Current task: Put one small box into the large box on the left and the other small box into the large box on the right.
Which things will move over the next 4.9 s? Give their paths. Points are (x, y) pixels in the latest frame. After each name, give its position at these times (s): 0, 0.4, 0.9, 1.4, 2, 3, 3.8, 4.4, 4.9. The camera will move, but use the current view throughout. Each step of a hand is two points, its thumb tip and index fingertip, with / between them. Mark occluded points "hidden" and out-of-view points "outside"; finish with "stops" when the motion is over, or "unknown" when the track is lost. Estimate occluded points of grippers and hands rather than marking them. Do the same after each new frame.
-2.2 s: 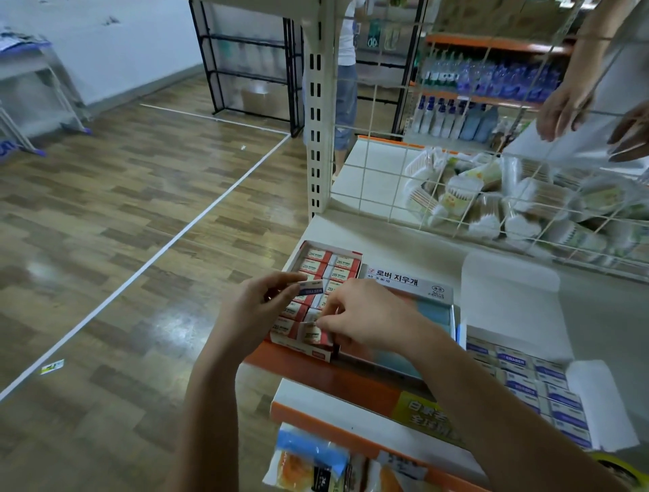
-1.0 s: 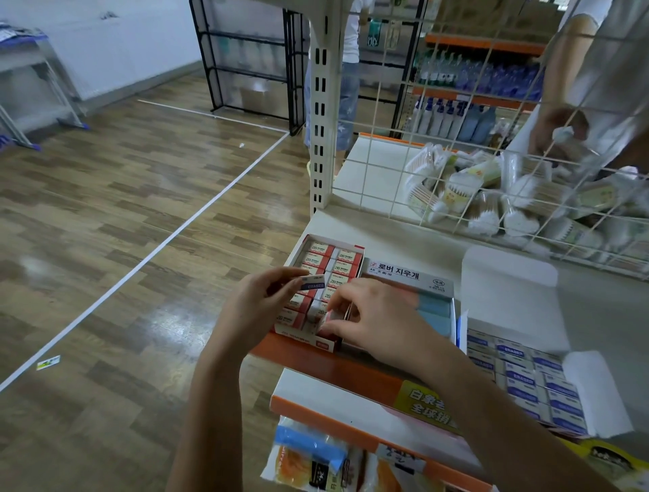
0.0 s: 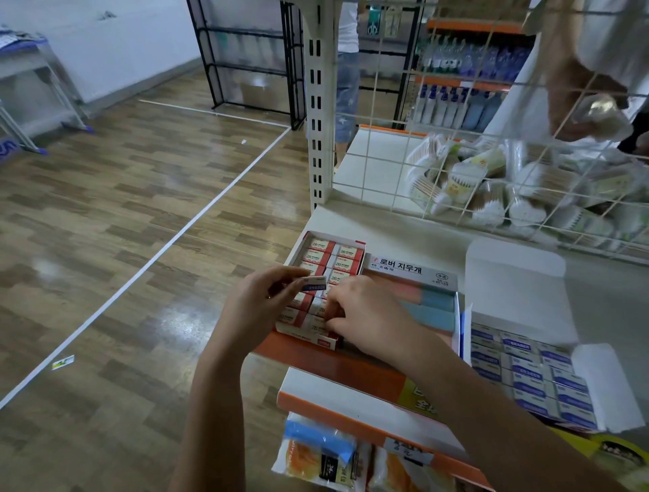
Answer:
small blue-and-white boxed eraser: (313, 284) (394, 276) hidden hidden hidden hidden hidden hidden hidden
left hand: (303, 281)/(313, 272) (379, 270)/(392, 263) (566, 327)/(567, 322) (572, 344)/(567, 340) outside outside outside outside outside
right hand: (321, 309)/(323, 306) (422, 289)/(419, 274) (610, 336)/(606, 321) (618, 353)/(609, 352) outside outside outside outside outside

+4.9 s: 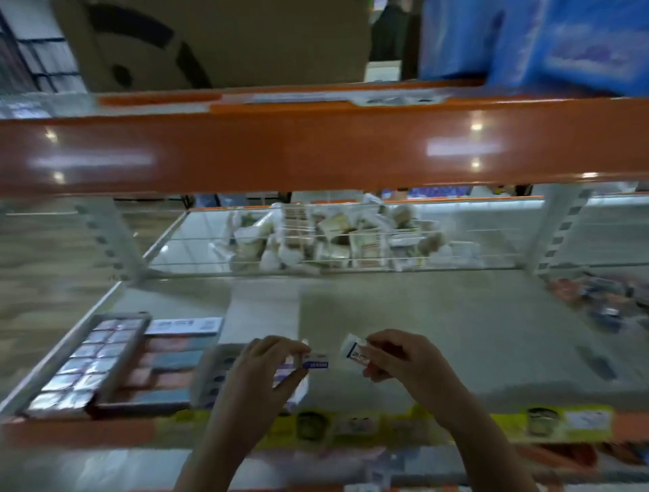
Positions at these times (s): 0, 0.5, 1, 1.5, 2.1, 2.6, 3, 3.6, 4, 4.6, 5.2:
small blue-and-white boxed eraser: (315, 361) (250, 357) hidden hidden hidden hidden hidden hidden hidden hidden hidden
small red-and-white boxed eraser: (357, 351) (291, 345) (287, 333) (267, 333) (150, 325) (103, 321) (101, 323) (103, 320) hidden hidden hidden
left hand: (305, 369)/(312, 353) (245, 346)/(255, 328) (254, 346)/(266, 334) (259, 348)/(265, 338) (89, 362)/(98, 347) (72, 337)/(80, 317) (75, 332)/(88, 318) (73, 328)/(82, 313) (164, 298)/(176, 274) (526, 380)/(521, 337) outside
right hand: (361, 350)/(360, 350) (295, 343)/(294, 342) (292, 330)/(289, 327) (273, 328)/(267, 326) (146, 318)/(148, 314) (102, 313)/(112, 306) (96, 321)/(106, 312) (97, 322)/(108, 300) (189, 305)/(201, 280) (562, 396)/(578, 370) outside

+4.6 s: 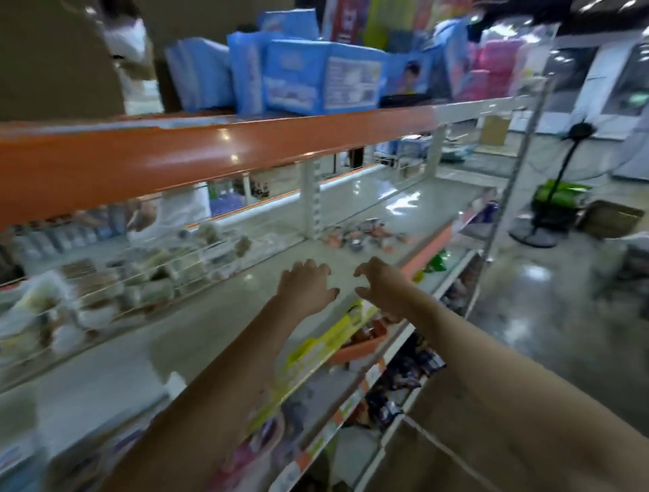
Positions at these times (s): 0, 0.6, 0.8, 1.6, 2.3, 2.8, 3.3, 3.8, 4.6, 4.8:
small red-and-white boxed eraser: hidden hidden hidden hidden (368, 253) (310, 358) outside outside outside outside
small orange eraser: hidden (414, 236) (414, 236) (406, 237) (375, 248) (317, 326) (149, 477) outside outside outside
left hand: (338, 288)/(326, 268) (395, 237)/(386, 233) (380, 230)/(375, 219) (370, 226)/(365, 219) (363, 267)/(356, 254) (312, 373)/(287, 358) outside outside outside outside
right hand: (356, 286)/(356, 270) (425, 252)/(422, 246) (422, 240)/(416, 234) (408, 232)/(401, 228) (379, 251)/(370, 241) (328, 332)/(308, 325) outside/(133, 479) outside outside outside

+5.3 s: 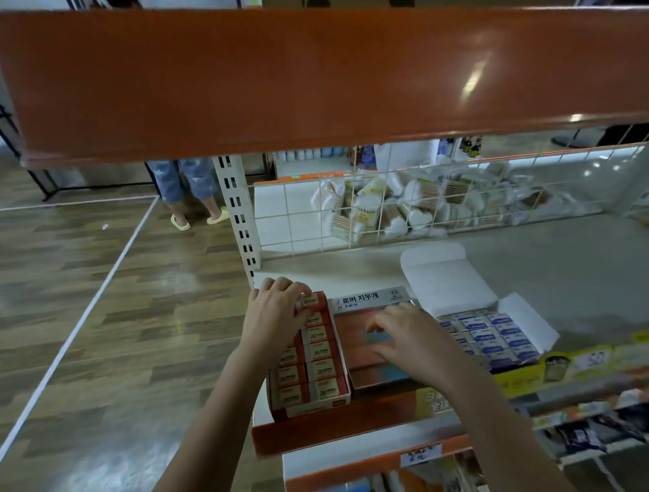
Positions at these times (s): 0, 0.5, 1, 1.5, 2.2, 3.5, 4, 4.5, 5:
small blue-and-white boxed eraser: hidden hidden hidden hidden outside outside outside outside (542, 368)
small orange eraser: outside outside outside outside hidden outside outside outside (603, 347)
left hand: (312, 303)/(310, 284) (448, 278)/(443, 261) outside outside outside outside outside outside (538, 371)/(547, 364)
right hand: (362, 338)/(358, 321) (462, 278)/(454, 258) outside outside outside outside outside outside (619, 347)/(626, 357)

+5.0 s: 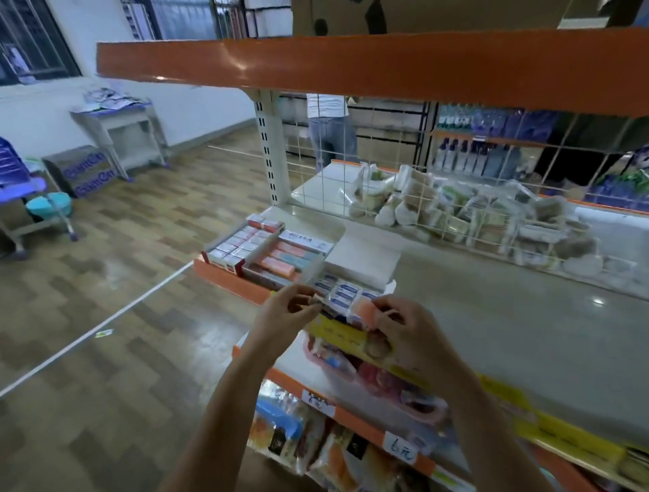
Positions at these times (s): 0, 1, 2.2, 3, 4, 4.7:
small blue-and-white boxed eraser: (320, 302) (329, 273) hidden hidden hidden hidden
small orange eraser: (364, 310) (341, 244) (286, 225) (291, 267) hidden hidden
left hand: (320, 306)/(321, 298) (330, 264)/(328, 260) (267, 252)/(274, 247) (263, 264)/(272, 268) (333, 240)/(341, 238) outside
right hand: (361, 307)/(364, 319) (348, 250)/(345, 252) (292, 227)/(295, 229) (305, 261)/(304, 262) (342, 253)/(353, 236) outside

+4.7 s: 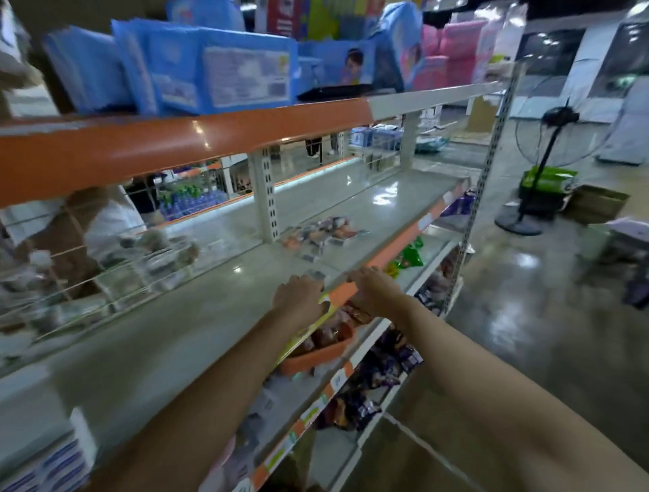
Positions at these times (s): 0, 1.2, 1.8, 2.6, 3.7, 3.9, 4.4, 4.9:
small blue-and-white boxed eraser: hidden hidden (294, 275) outside outside outside outside outside
small teal eraser: hidden (367, 224) (312, 253) (102, 432) outside outside stops
left hand: (330, 301)/(318, 287) (342, 243)/(338, 239) (292, 282)/(287, 277) outside outside outside outside outside
right hand: (355, 296)/(349, 278) (368, 222)/(367, 225) (312, 251)/(317, 252) (108, 416)/(95, 433) outside outside outside (46, 421)/(47, 406)

